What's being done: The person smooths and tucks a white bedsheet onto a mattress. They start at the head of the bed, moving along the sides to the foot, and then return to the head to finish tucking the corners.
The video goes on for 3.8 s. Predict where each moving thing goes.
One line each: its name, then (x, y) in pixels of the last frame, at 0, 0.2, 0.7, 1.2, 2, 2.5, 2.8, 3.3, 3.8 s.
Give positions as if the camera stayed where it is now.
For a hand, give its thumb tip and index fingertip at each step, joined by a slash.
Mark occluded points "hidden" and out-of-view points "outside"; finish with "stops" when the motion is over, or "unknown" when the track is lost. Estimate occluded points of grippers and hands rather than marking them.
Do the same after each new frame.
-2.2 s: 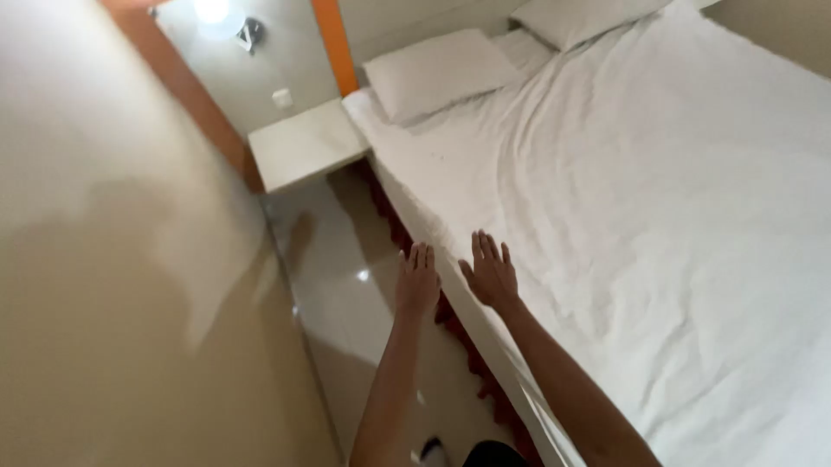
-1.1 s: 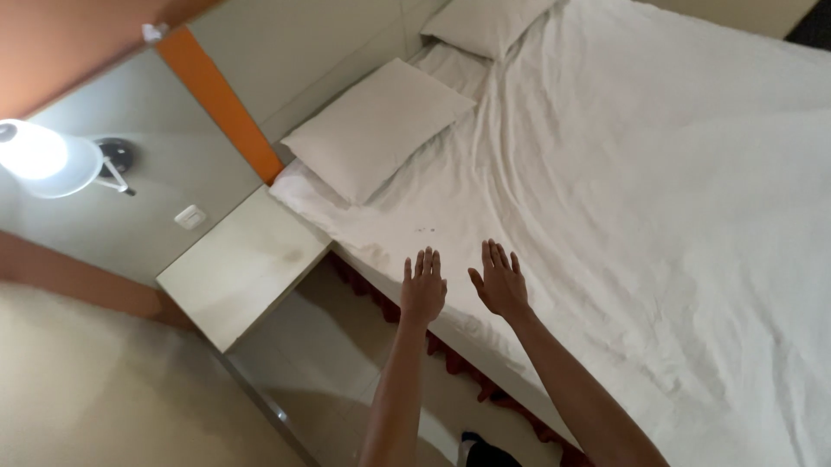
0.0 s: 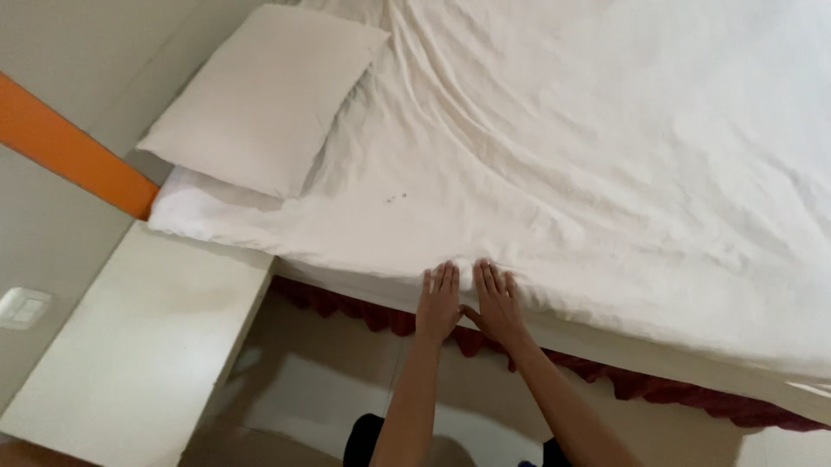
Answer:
white bedsheet: (584, 130) (570, 139) (562, 145) (553, 144) (590, 114) stops
left hand: (462, 309)/(454, 266) (456, 301)/(455, 259) (454, 276)/(460, 255) (464, 270)/(476, 250) (466, 264)/(484, 243) (463, 271)/(481, 251) (465, 274)/(484, 255) (468, 257)/(482, 239) (484, 253)/(491, 238)
right hand: (460, 308)/(479, 264) (477, 287)/(477, 255) (477, 279)/(474, 254) (492, 275)/(490, 253) (492, 269)/(497, 245) (492, 273)/(489, 254) (491, 278)/(490, 259) (501, 269)/(499, 252) (506, 273)/(507, 256)

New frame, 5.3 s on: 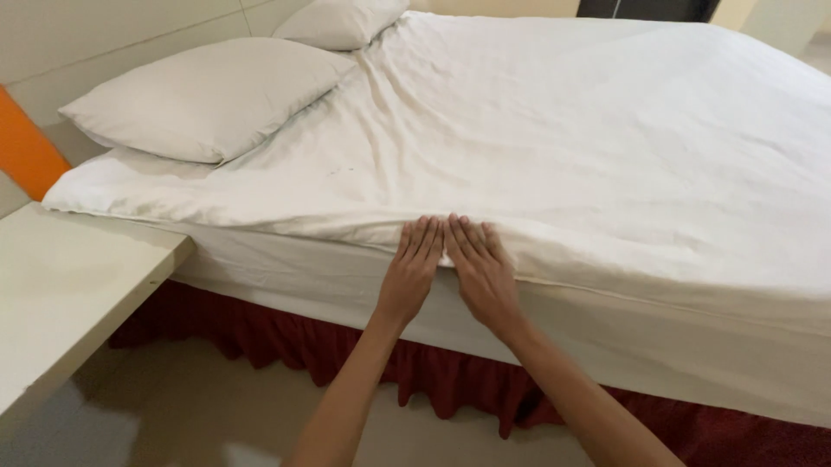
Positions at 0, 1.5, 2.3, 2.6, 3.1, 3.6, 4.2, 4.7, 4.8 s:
white bedsheet: (552, 136) (528, 140) (481, 139) (466, 140) (415, 141) (397, 145) (391, 147) (357, 145) (351, 146)
left hand: (425, 257)/(439, 224) (363, 270)/(365, 230) (313, 288)/(315, 251) (303, 275)/(302, 241) (259, 243)/(241, 210) (223, 238)/(216, 204) (220, 257)/(216, 223) (193, 226)/(178, 192) (182, 223)/(170, 188)
right hand: (462, 258)/(448, 223) (383, 273)/(369, 232) (333, 285)/(320, 251) (325, 274)/(307, 239) (270, 252)/(247, 214) (244, 243)/(227, 209) (238, 260)/(220, 227) (206, 239)/(184, 200) (199, 230)/(178, 194)

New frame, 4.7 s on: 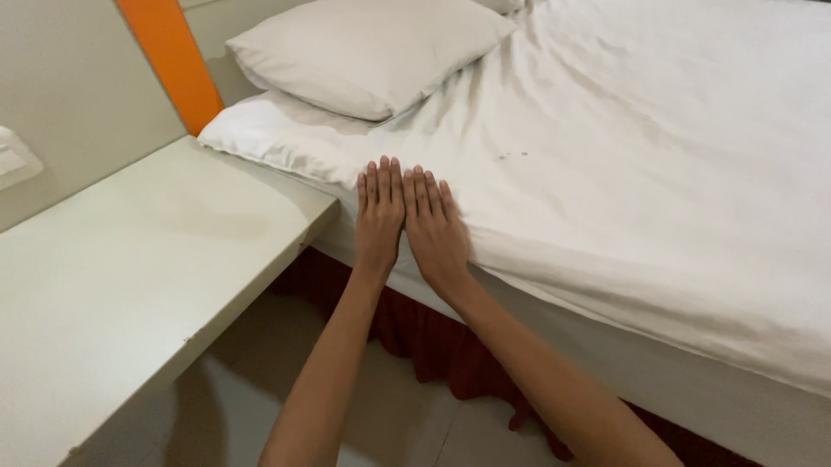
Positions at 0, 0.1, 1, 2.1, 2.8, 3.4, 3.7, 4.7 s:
white bedsheet: (643, 140) (632, 140) (606, 145) (542, 119) (535, 116) (545, 87) (522, 74) (486, 87)
left hand: (394, 202)/(394, 163) (383, 196)/(386, 156) (358, 219)/(361, 185) (317, 182)/(316, 148) (306, 173)/(298, 140) (305, 162)/(301, 129) (299, 152)/(292, 120) (288, 162)/(285, 132)
right hand: (413, 220)/(409, 174) (406, 209)/(402, 166) (381, 227)/(374, 193) (332, 193)/(325, 152) (316, 177)/(316, 143) (316, 169)/(311, 132) (307, 162)/(303, 125) (298, 167)/(288, 132)

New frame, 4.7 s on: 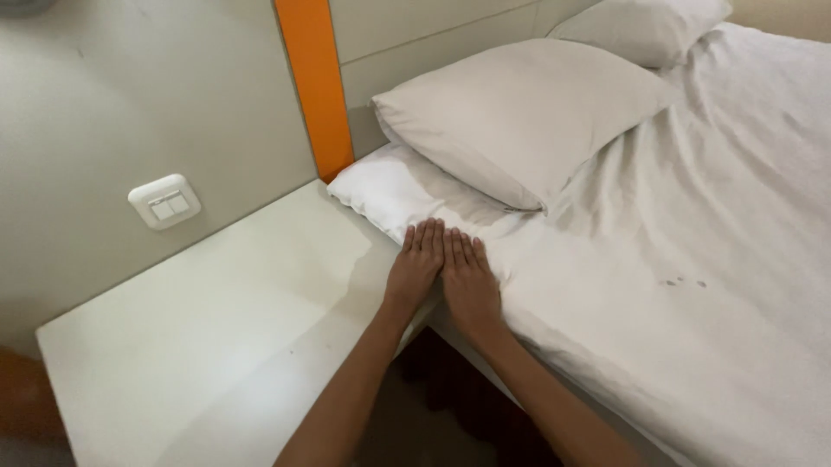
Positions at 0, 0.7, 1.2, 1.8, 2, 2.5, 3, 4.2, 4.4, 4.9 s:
white bedsheet: (714, 233) (711, 229) (718, 234) (739, 243) (752, 246) (756, 247) (784, 249) outside outside outside
left hand: (434, 254)/(438, 223) (414, 229)/(417, 197) (395, 213)/(392, 182) (388, 218)/(395, 187) (385, 212)/(390, 181) (381, 210)/(386, 183) (376, 205)/(379, 175) (382, 196)/(383, 171) (390, 201)/(387, 165) (468, 126)/(450, 91)
right hand: (451, 272)/(449, 234) (432, 252)/(430, 214) (418, 243)/(417, 207) (412, 241)/(410, 205) (409, 234)/(409, 201) (409, 236)/(409, 203) (403, 230)/(405, 197) (389, 233)/(402, 195) (403, 230)/(422, 192) (482, 152)/(515, 95)

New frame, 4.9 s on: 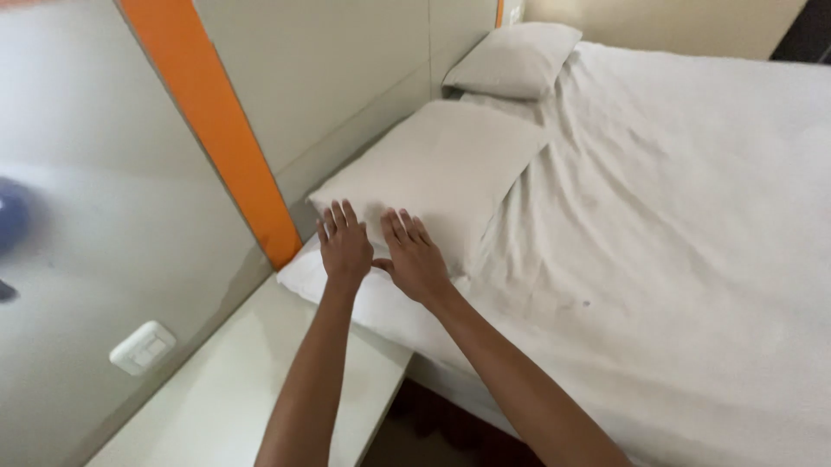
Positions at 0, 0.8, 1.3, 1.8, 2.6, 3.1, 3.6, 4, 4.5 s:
left hand: (362, 225)/(342, 201) (569, 183)/(536, 126) (682, 202)/(645, 132) outside/(788, 173) outside outside outside outside unknown
right hand: (372, 262)/(386, 214) (594, 142)/(630, 77) (748, 136)/(803, 49) outside outside outside unknown

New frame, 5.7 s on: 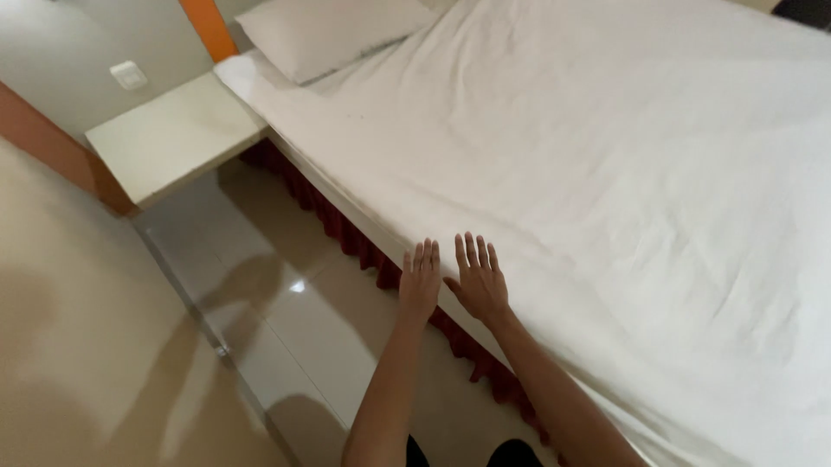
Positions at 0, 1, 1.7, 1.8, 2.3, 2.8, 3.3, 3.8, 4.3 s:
white bedsheet: (597, 162) (548, 191) (559, 196) (560, 197) (559, 198) (561, 202) (559, 208) (566, 202) (568, 204)
left hand: (432, 274)/(433, 242) (449, 222)/(458, 199) (448, 223)/(457, 198) (448, 221)/(454, 198) (444, 215)/(446, 214) (445, 231)/(448, 211) (450, 237)/(457, 218) (450, 229)/(455, 212) (444, 234)/(451, 214)
right hand: (444, 279)/(460, 236) (460, 228)/(463, 204) (460, 230)/(463, 206) (456, 232)/(461, 207) (460, 224)/(454, 205) (449, 241)/(454, 218) (454, 253)/(464, 216) (470, 239)/(465, 218) (462, 246)/(459, 224)

